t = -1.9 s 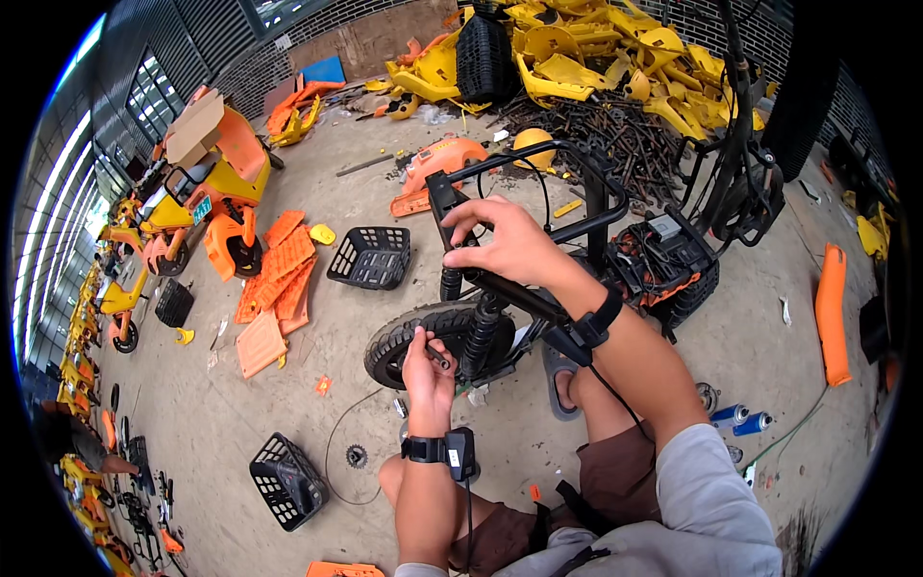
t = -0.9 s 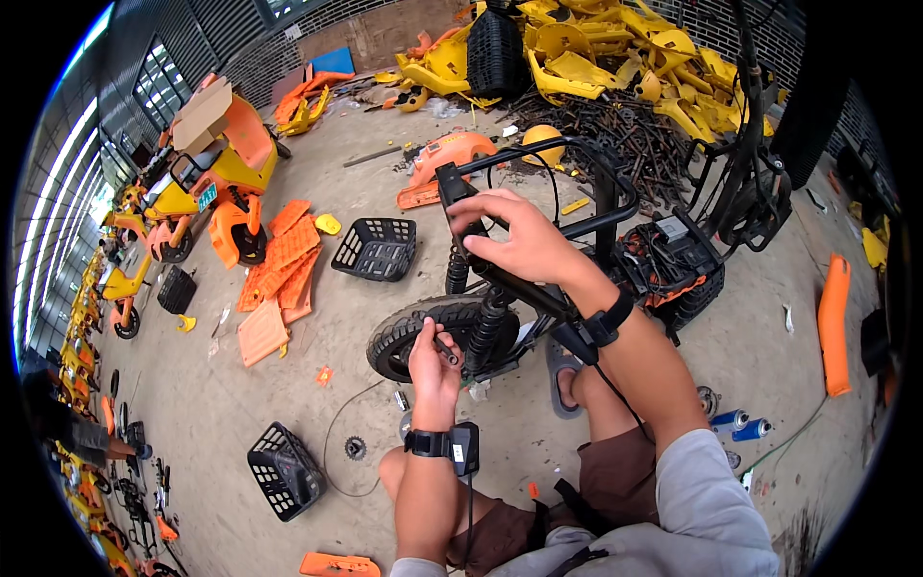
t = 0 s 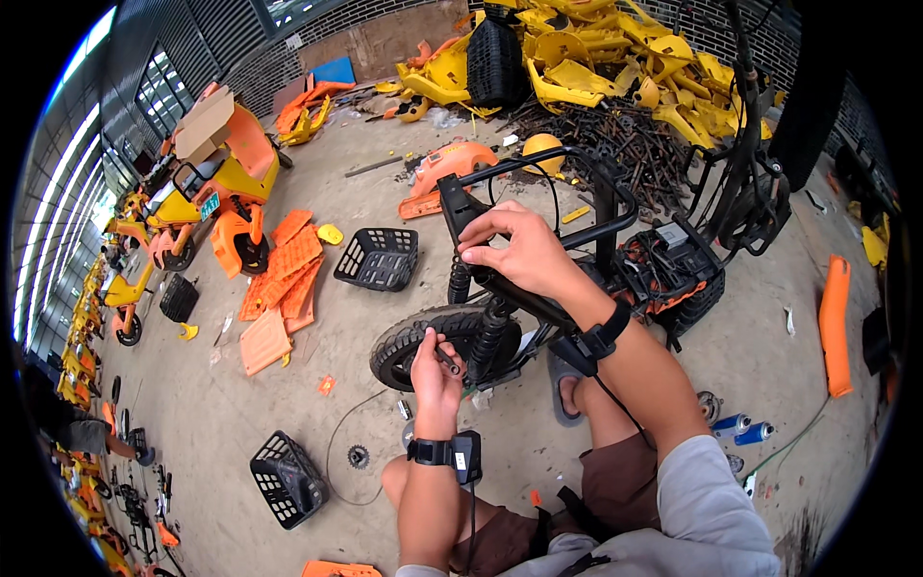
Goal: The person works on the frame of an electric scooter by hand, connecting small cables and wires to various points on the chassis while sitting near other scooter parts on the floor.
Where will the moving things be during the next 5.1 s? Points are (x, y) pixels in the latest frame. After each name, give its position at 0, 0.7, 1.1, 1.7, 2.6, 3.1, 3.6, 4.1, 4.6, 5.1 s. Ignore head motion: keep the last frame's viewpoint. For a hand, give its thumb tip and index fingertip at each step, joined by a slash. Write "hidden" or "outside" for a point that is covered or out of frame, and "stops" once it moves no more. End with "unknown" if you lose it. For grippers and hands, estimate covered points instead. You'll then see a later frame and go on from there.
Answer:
dark metal wrench: (446, 359) (445, 356) (453, 358) (458, 353) (456, 335) (460, 339) (485, 349) (483, 325) (476, 334) (467, 344)
left hand: (427, 331)/(440, 337) (429, 328)/(441, 337) (434, 327)/(447, 335) (451, 336)/(459, 326) (462, 335)/(467, 326) (465, 347)/(472, 344) (487, 347)/(479, 341) (498, 320)/(484, 307) (506, 317)/(490, 301) (453, 331)/(478, 327)
right hand: (472, 255)/(467, 239) (471, 255)/(466, 241) (467, 256)/(462, 235) (470, 252)/(465, 229) (462, 263)/(464, 246) (500, 256)/(504, 243) (507, 331)/(503, 330) (511, 343)/(510, 324) (522, 344)/(519, 324) (496, 360)/(507, 321)

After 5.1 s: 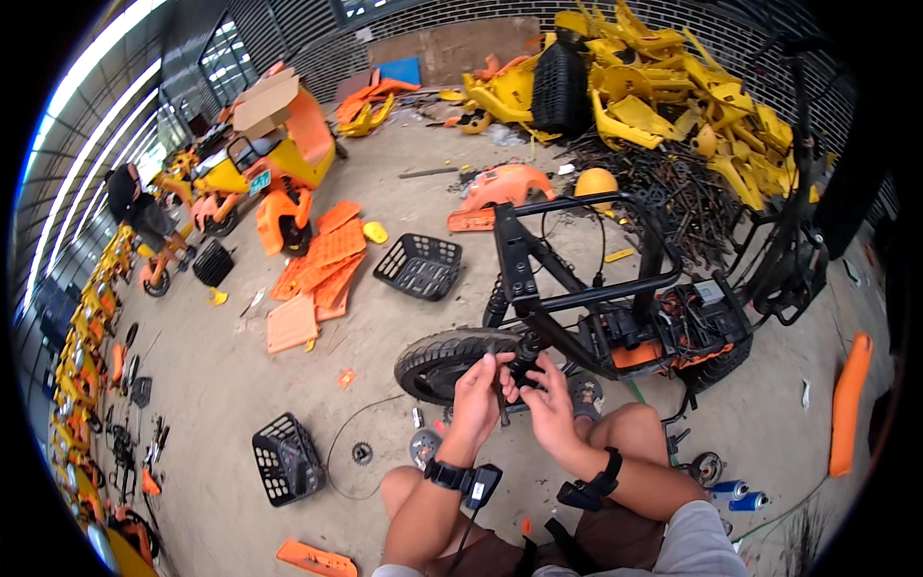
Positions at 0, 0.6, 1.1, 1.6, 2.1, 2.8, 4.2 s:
dark metal wrench: (499, 369) (521, 370) (547, 282) (540, 290) (535, 295) (536, 266) (467, 287)
left hand: (488, 355)/(512, 355) (511, 373)/(518, 370) (528, 375)/(533, 380) (547, 399)/(545, 392) (562, 402)/(558, 392) (566, 406)/(562, 393) (518, 364)/(522, 357)
right hand: (522, 389)/(540, 354) (538, 390)/(529, 358) (573, 295)/(548, 275) (570, 316)/(551, 287) (545, 320)/(549, 301) (564, 271)/(540, 262) (500, 292)/(479, 276)

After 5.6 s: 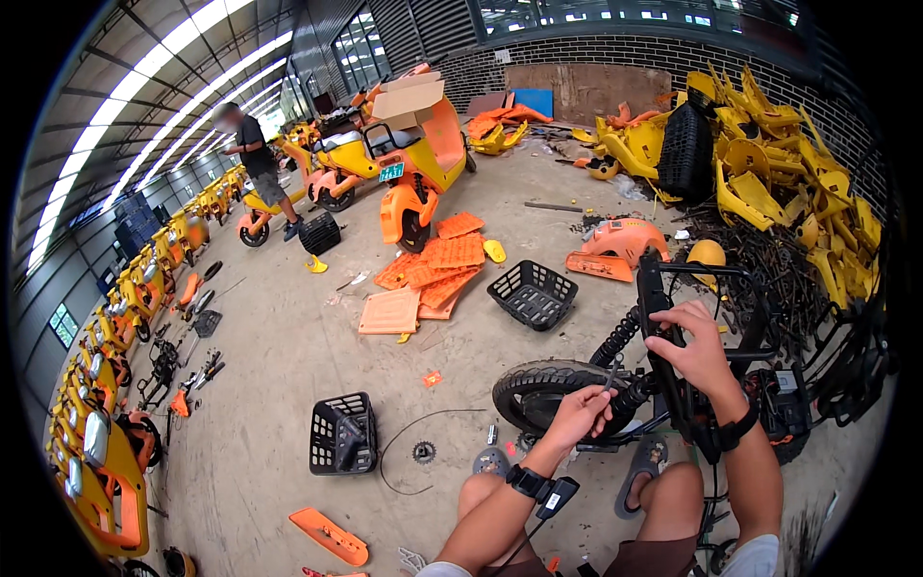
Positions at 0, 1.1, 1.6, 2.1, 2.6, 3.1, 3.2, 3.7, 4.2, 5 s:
right hand: (660, 340)/(659, 321) (661, 339)/(658, 310) (660, 340)/(658, 312) (664, 333)/(661, 308) stops

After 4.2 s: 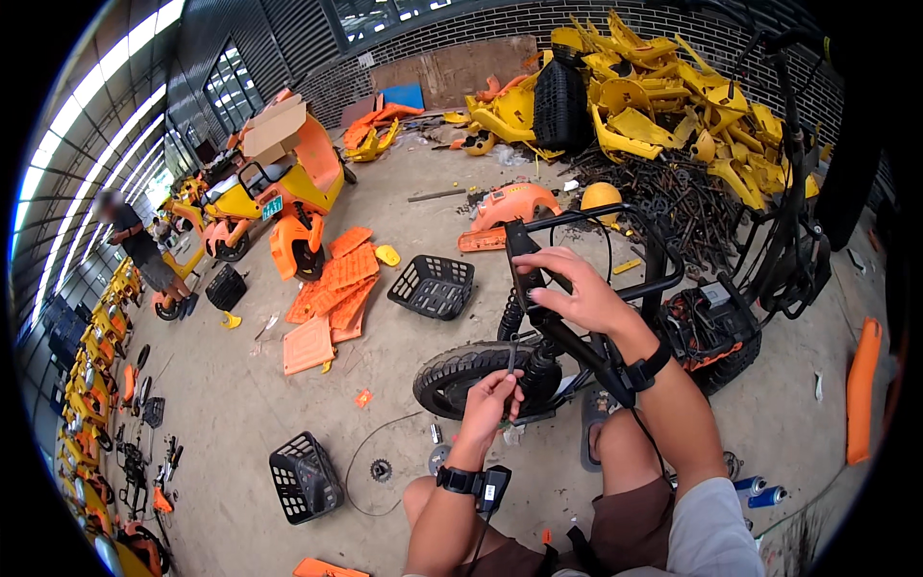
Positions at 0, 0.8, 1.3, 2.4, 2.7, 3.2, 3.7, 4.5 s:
dark metal wrench: (511, 368) (512, 365) (510, 365) (512, 367) (514, 366) (514, 366) (511, 368) (479, 388)
left hand: (511, 377)/(522, 374) (511, 377)/(521, 374) (510, 377)/(520, 375) (512, 376)/(523, 376) (513, 375)/(523, 375) (513, 375)/(523, 374) (512, 376)/(523, 376) (473, 369)/(484, 365)

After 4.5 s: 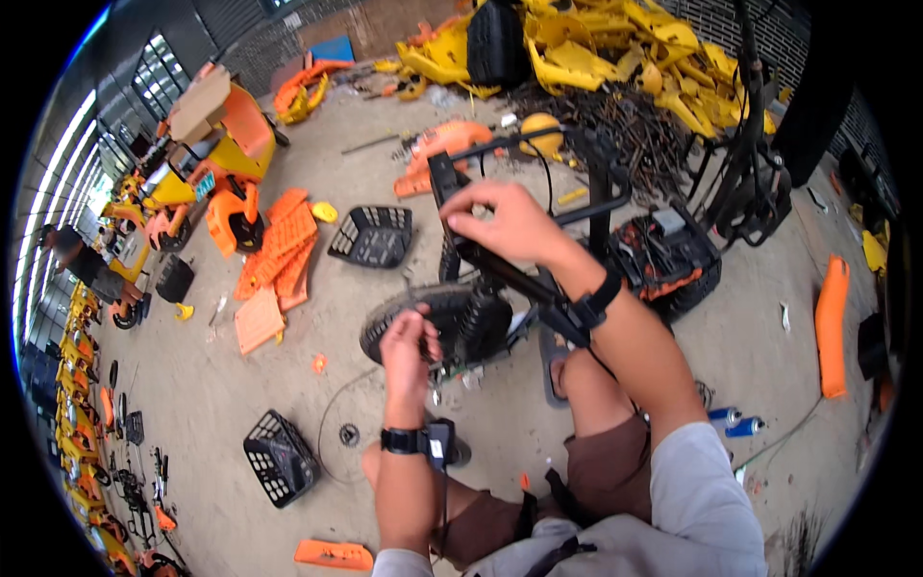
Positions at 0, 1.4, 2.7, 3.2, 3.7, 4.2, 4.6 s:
dark metal wrench: (423, 335) (280, 377) (415, 345) (446, 323) (441, 330) (441, 339) (451, 350)
left hand: (412, 315)/(424, 308) (287, 395)/(294, 381) (423, 329)/(427, 330) (471, 336)/(466, 326) (424, 316)/(437, 323) (448, 324)/(453, 328) (437, 322)/(434, 329)
right hand: (456, 222)/(450, 214) (467, 384)/(473, 381) (446, 355)/(440, 364) (473, 322)/(472, 342) (447, 343)/(441, 340) (449, 360)/(439, 336) (447, 359)/(444, 349)

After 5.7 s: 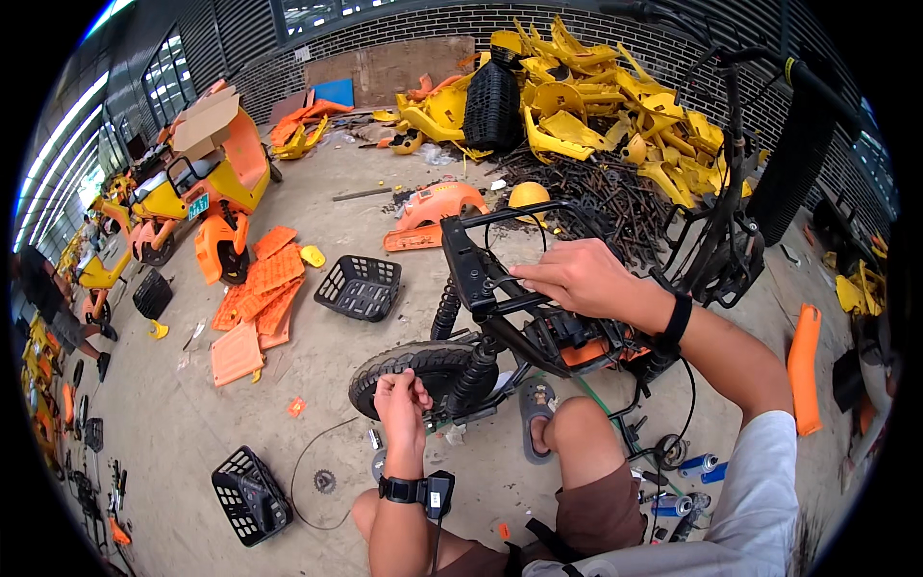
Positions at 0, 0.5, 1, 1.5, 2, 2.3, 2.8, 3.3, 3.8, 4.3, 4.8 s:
dark metal wrench: (513, 278) (506, 270) (506, 284) (503, 285) (492, 268) (484, 262) (466, 267) (455, 262) (489, 250) (502, 237) (508, 258)
left hand: (408, 371)/(404, 379) (419, 371)/(418, 372) (441, 365)/(440, 369) (440, 368)/(443, 364) (449, 368)/(458, 363) (446, 363)/(456, 359) (421, 372)/(431, 369) (409, 379)/(417, 375) unknown
right hand: (535, 282)/(520, 275) (527, 270)/(509, 268) (527, 289)/(516, 281) (512, 293)/(516, 283) (515, 271)/(492, 264) (510, 263)/(481, 260) (478, 269)/(476, 269) (468, 266)/(470, 260) (493, 211)/(489, 223) (515, 205)/(492, 215) (519, 228)/(505, 245)

